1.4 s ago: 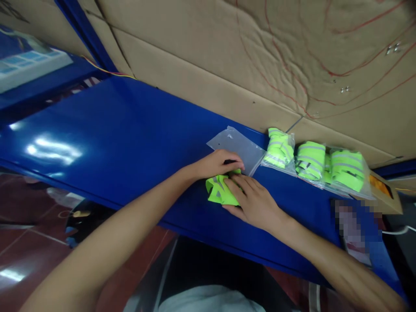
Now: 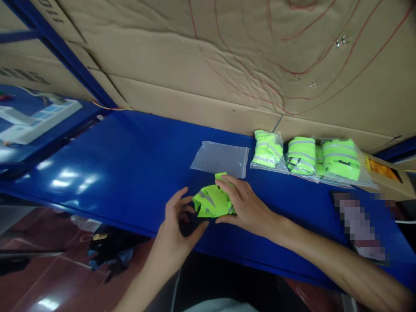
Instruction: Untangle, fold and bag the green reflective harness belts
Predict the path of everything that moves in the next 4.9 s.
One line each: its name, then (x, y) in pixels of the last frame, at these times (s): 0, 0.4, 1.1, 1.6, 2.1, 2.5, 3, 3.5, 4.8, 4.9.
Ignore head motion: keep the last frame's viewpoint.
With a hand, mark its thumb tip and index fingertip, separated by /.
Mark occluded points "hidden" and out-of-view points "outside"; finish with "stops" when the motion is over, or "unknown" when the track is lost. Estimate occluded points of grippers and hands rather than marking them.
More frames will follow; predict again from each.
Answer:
green reflective harness belt: (213, 199) (228, 224) (227, 229) (223, 235) (227, 215) (237, 224) (232, 226) (238, 232) (242, 163) (246, 157)
left hand: (202, 219)/(185, 189) (204, 250)/(222, 235) (220, 260)/(216, 228) (209, 256)/(212, 230) (218, 249)/(225, 252) (235, 287)/(238, 255) (233, 258)/(247, 263) (238, 221)/(253, 212) (212, 162)/(205, 79) (209, 163)/(216, 87)
right hand: (216, 219)/(213, 182) (243, 269)/(221, 263) (246, 252)/(228, 248) (239, 260)/(228, 231) (243, 260)/(232, 259) outside/(243, 280) (250, 268)/(237, 230) (252, 276)/(253, 270) (236, 240)/(231, 229) (241, 222)/(234, 202)

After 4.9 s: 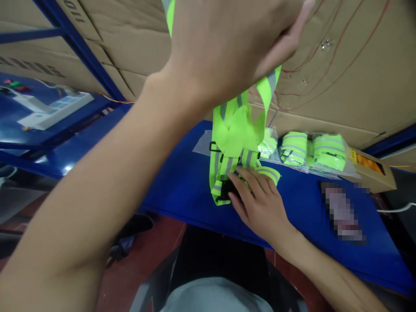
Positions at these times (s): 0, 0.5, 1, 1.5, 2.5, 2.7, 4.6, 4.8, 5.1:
green reflective harness belt: (238, 139) (222, 151) (208, 158) (212, 158) (218, 158) (220, 156) (210, 143) (210, 143) (215, 156)
left hand: (207, 140)/(214, 79) (230, 80)/(213, 90) (180, 101)/(171, 102) (240, 178)/(241, 173) (218, 175)/(219, 170) (224, 165)/(226, 164) unknown
right hand: (233, 198)/(228, 181) (233, 228)/(226, 197) (254, 205)/(253, 210) (263, 220)/(246, 207) (281, 179)/(274, 174) (273, 186)/(271, 163) (258, 146)/(258, 145) stops

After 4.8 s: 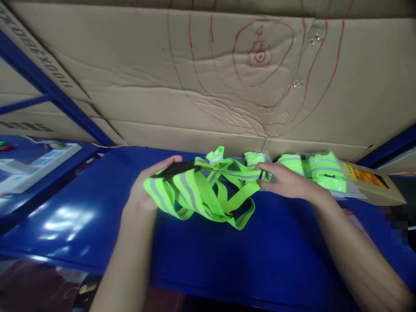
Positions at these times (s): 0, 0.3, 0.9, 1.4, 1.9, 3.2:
green reflective harness belt: (203, 187) (210, 198) (218, 212) (225, 207) (229, 208) (207, 175)
left hand: (176, 160)/(178, 162) (175, 183)/(178, 181) (185, 218)/(192, 198) (211, 234)/(215, 216) (214, 226)/(221, 215) outside/(3, 158)
right hand: (257, 180)/(254, 176) (255, 177)/(254, 173) (231, 229)/(219, 192) (237, 238)/(214, 208) (227, 238)/(224, 220) (362, 125)/(350, 117)

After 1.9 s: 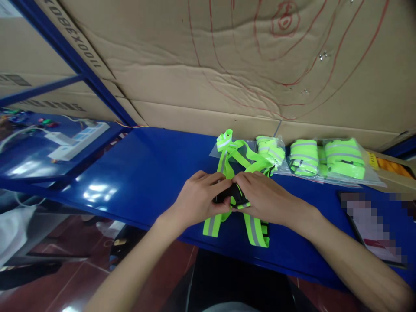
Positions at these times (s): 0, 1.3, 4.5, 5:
green reflective harness belt: (239, 182) (223, 144) (236, 168) (241, 199)
left hand: (225, 196)/(232, 188) (13, 116)/(61, 121) (154, 245)/(161, 220) (266, 280)/(273, 256)
right hand: (236, 208)/(234, 192) (396, 99)/(382, 91) (322, 231)/(313, 217) (273, 266)/(260, 235)

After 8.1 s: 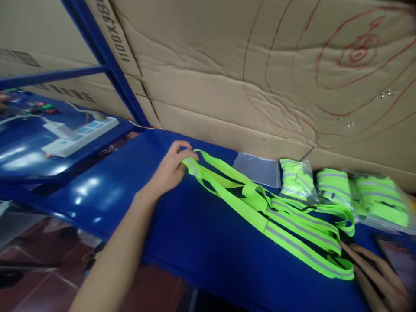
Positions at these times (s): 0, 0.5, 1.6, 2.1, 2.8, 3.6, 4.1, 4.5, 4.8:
green reflective harness belt: (268, 211) (263, 210) (262, 205) (261, 205) (255, 211) (263, 219) (266, 216) (262, 215) (265, 217)
left hand: (186, 167)/(196, 162) (181, 193)/(186, 180) (180, 146)/(176, 149) (182, 163)/(182, 152) (179, 161)/(180, 160) (218, 183)/(222, 178) (187, 180)/(185, 169) (184, 174)/(185, 171) (181, 175)/(186, 171)

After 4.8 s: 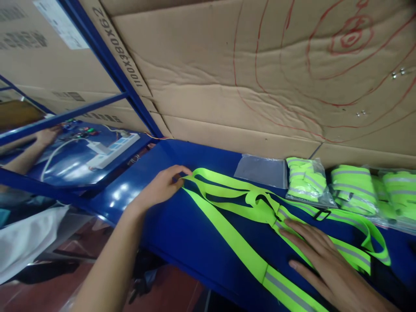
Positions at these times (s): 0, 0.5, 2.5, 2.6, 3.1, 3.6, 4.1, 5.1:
green reflective harness belt: (268, 218) (260, 219) (260, 221) (259, 222) (261, 228) (262, 229) (259, 228) (260, 226)
left hand: (186, 179)/(191, 175) (191, 175)/(196, 171) (188, 174)/(192, 167) (186, 173)/(193, 167) (266, 305)/(273, 278) (254, 294)/(259, 270) (247, 277)/(247, 278) (254, 286)/(273, 291)
right hand: (292, 262)/(279, 232) (264, 230)/(251, 216) (369, 274)/(346, 252) (371, 298)/(344, 276) outside outside outside/(277, 291) outside

